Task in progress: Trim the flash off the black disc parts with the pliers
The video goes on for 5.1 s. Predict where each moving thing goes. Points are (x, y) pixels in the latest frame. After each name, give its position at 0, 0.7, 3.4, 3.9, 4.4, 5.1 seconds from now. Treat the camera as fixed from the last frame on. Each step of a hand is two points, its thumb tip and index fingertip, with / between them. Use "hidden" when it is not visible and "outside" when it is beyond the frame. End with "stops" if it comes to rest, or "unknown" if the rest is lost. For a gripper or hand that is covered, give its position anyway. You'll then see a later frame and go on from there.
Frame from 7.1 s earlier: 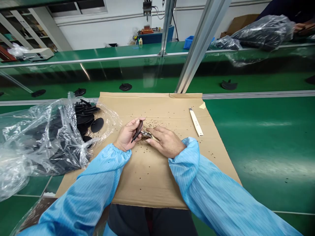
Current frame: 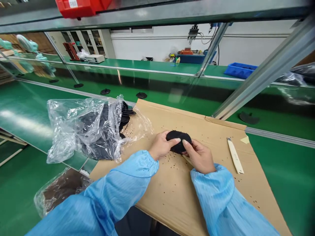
cream-handled cutting pliers: (187, 159) (187, 159) (187, 159) (187, 159) (183, 151) (188, 146)
black plastic disc part: (179, 142) (171, 103) stops
black plastic disc part: (249, 119) (249, 119) hidden (201, 136) (167, 134) (171, 139)
left hand: (181, 139)/(178, 134) (176, 132)/(169, 128) (176, 135)/(173, 134) (179, 135)/(174, 132) (166, 127)/(165, 126) (171, 132)/(171, 129)
right hand: (182, 141)/(179, 141) (193, 109)/(196, 104) unknown

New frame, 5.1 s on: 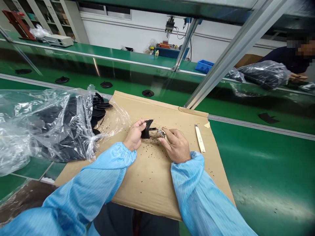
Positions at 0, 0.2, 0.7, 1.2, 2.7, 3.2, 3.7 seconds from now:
cream-handled cutting pliers: (163, 134) (162, 134) (163, 136) (160, 138) (156, 142) (156, 142) (158, 139)
left hand: (148, 123)/(148, 120) (147, 123)/(148, 120) (146, 123)/(148, 120) (151, 123)/(146, 117) (153, 127)/(156, 125) (153, 128)/(155, 126) (149, 124)/(151, 121)
right hand: (160, 138)/(162, 128) (159, 139)/(161, 130) (160, 138)/(161, 131) (156, 143)/(158, 130) (153, 145)/(153, 137) (153, 145)/(154, 140) (154, 142)/(157, 134)

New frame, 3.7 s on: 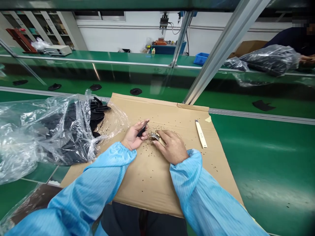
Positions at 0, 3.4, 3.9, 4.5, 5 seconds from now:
black plastic disc part: (143, 128) hidden hidden (151, 129) (153, 130)

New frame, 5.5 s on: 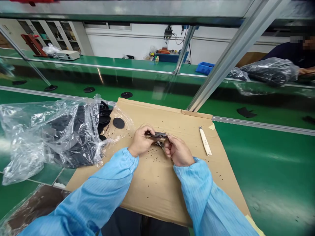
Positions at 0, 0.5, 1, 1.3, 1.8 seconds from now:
black plastic disc part: (157, 136) (160, 141) (159, 140) (159, 133) (176, 97)
left hand: (159, 138)/(154, 134) (155, 140)/(157, 141) (157, 140)/(158, 141) (162, 136)/(157, 128) (154, 127)/(150, 123)
right hand: (168, 135)/(164, 137) (168, 138)/(162, 135) (168, 137)/(162, 135) (163, 138)/(163, 131) (171, 94)/(176, 90)

